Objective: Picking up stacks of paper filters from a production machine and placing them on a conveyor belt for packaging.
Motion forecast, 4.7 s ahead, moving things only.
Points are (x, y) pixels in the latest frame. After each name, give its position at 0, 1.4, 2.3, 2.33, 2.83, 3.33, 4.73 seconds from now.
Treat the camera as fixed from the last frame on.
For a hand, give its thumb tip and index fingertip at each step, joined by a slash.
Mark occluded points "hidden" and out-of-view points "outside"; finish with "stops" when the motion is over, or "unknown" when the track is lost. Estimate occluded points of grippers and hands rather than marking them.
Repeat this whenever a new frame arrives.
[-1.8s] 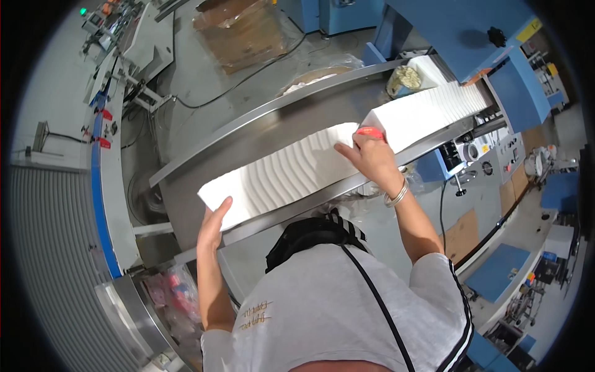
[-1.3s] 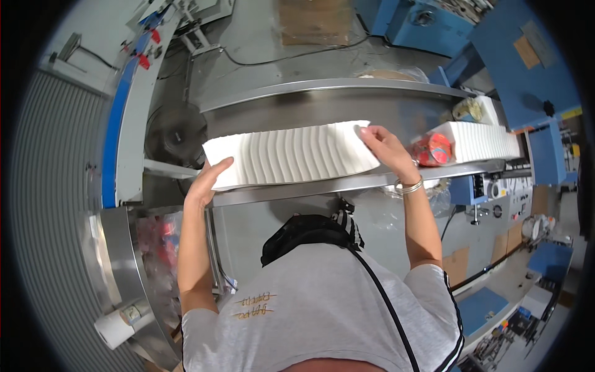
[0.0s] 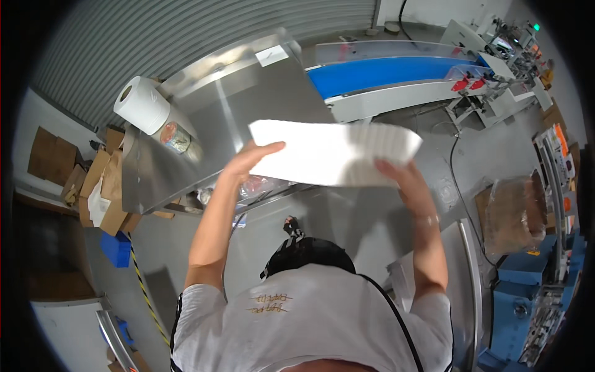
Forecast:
long stack of white paper filters: (333, 153) (242, 124) (263, 98) (265, 98) (266, 96) (260, 101) (252, 104)
white paper filter packet: hidden hidden hidden hidden (341, 7) (408, 7) (408, 7)
left hand: (284, 145)/(284, 139) (155, 142)/(153, 147) (319, 103)/(308, 86) (318, 103)/(310, 87) (316, 104)/(308, 90) (310, 106)/(307, 94) (299, 110)/(297, 99)
right hand: (382, 168)/(384, 147) (308, 98)/(304, 98) (325, 93)/(321, 93) (325, 94)/(321, 91) (327, 98)/(319, 88) (352, 82)/(351, 65) (339, 89)/(333, 73)

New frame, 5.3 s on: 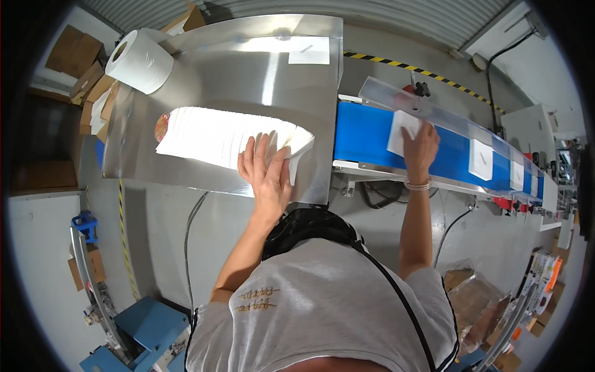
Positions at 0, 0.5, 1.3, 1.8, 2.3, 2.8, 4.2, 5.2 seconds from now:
long stack of white paper filters: (232, 139) (232, 136) (225, 136) (224, 136) (220, 134) (215, 133) (212, 129) (201, 131)
white paper filter packet: (405, 134) (472, 155) (472, 155) (472, 155) (472, 155) (472, 155) hidden hidden
white paper filter packet: hidden (370, 132) (415, 135) (415, 135) (415, 135) (415, 135) hidden hidden
white paper filter packet: hidden hidden (342, 138) (421, 137) (421, 137) (421, 137) (421, 137) hidden
white paper filter packet: hidden hidden hidden hidden (375, 129) (514, 153) stops
white paper filter packet: hidden hidden hidden hidden hidden (275, 127) (505, 155) (505, 155)
white paper filter packet: hidden hidden hidden hidden hidden hidden (229, 101) (458, 129)
left hand: (284, 163)/(288, 149) (277, 160)/(274, 144) (268, 158)/(266, 141) (270, 161)/(273, 146) (262, 153)/(261, 139) (263, 152)/(254, 133) (253, 150)/(254, 134) (239, 144)/(231, 126)
right hand: (395, 130)/(409, 120) (380, 123)/(380, 124) (352, 126)/(359, 129) (334, 146)/(334, 121) (394, 123)/(402, 127) (306, 136)/(304, 121) (282, 140)/(276, 116) (286, 132)/(289, 119)

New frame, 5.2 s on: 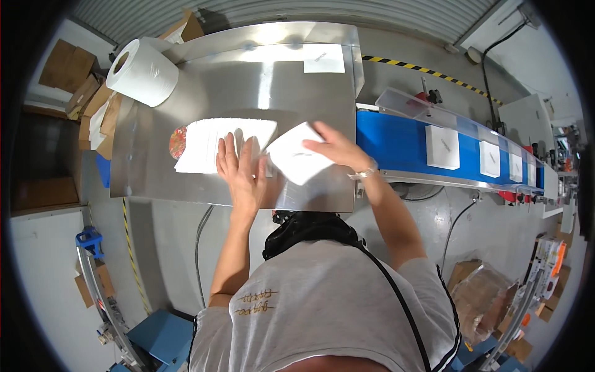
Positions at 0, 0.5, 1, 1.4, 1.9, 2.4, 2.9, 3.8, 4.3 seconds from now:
long stack of white paper filters: (225, 146) (226, 146) (227, 144) (224, 146) (221, 145) (218, 142) (219, 146) (216, 144) (212, 144)
white paper filter packet: (300, 153) (479, 159) (479, 159) (479, 159) (479, 159) (479, 159) (479, 159) hidden hidden
white paper filter packet: hidden hidden (367, 139) (417, 142) (417, 142) (417, 142) (417, 142) (417, 142) hidden
white paper filter packet: hidden hidden hidden hidden (370, 134) (438, 146) stops
white paper filter packet: hidden hidden hidden hidden hidden (239, 147) (385, 138) (445, 147) (445, 147)
left hand: (265, 159)/(257, 141) (258, 162)/(261, 149) (250, 156)/(247, 142) (251, 161)/(253, 149) (242, 157)/(240, 143) (248, 157)/(241, 141) (233, 157)/(233, 144) (228, 155)/(230, 143) (222, 155)/(214, 140)
right hand: (311, 144)/(312, 131) (341, 140)/(346, 117) (376, 137)/(382, 126) (301, 150)/(300, 126) (388, 129)/(390, 129) (272, 147)/(266, 130) (393, 130)/(411, 120) (375, 126)/(387, 111) (306, 135)/(308, 127)

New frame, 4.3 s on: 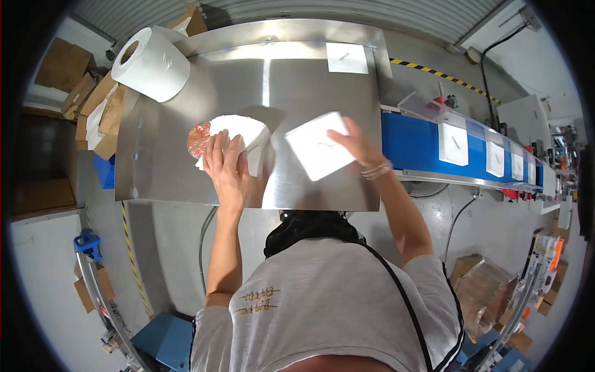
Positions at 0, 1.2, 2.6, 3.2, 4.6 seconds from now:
long stack of white paper filters: (234, 142) (238, 140) (229, 129) hidden hidden
white paper filter packet: (322, 146) (477, 153) (477, 153) (477, 153) hidden
white paper filter packet: hidden (407, 134) (493, 161) (493, 161) hidden
white paper filter packet: hidden hidden (246, 137) (386, 144) (510, 166)
white paper filter packet: hidden hidden hidden (294, 145) (455, 147)
left hand: (245, 154)/(237, 137) (237, 152)/(238, 138) (234, 153)/(236, 140) (265, 157)/(263, 147) (339, 167)/(339, 154)
right hand: (330, 134)/(330, 126) (412, 124)/(424, 121) (261, 142)/(254, 121) (397, 132)/(400, 132) (450, 132)/(452, 132)

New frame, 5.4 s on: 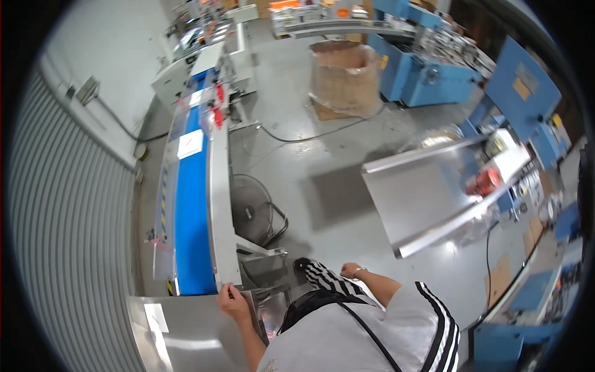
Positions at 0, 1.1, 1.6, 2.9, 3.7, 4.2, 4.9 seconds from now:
left hand: (231, 287)/(229, 284) (448, 225)/(449, 218) (480, 201)/(478, 183) (480, 197)/(477, 182) (485, 192)/(475, 175) stops
right hand: (339, 275)/(341, 274) (445, 284)/(443, 286) (499, 196)/(500, 190) (492, 191)/(494, 177) (515, 181)/(515, 177) (517, 173)/(520, 166) (518, 172)/(519, 164)

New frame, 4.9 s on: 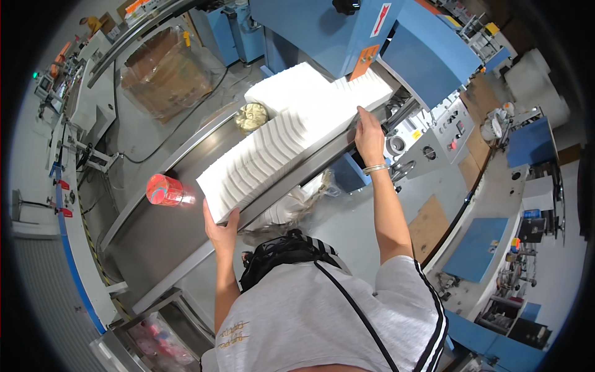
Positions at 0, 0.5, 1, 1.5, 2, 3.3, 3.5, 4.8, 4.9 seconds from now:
long stack of white paper filters: (279, 149) (277, 151) (277, 151) (275, 149) (263, 157) (195, 195) (191, 205) (191, 206) (184, 214)
red can: (168, 191) (168, 191) (168, 191) hidden hidden (155, 186) (166, 155) (305, 127) (305, 127)
left hand: (236, 209)/(207, 195) (235, 210)/(206, 196) (235, 209)/(208, 195) (225, 192)/(212, 185) (224, 192)/(213, 183) (168, 239)/(161, 227) (166, 244)/(158, 233) (159, 241)/(160, 233) (155, 242)/(156, 235)
right hand: (361, 123)/(361, 109) (360, 124)/(358, 112) (356, 120)/(356, 113) (337, 115)/(357, 112) (318, 139)/(327, 125) (161, 201)/(162, 175) (175, 167)/(177, 132) (234, 159)/(245, 152) (226, 175)/(233, 161)

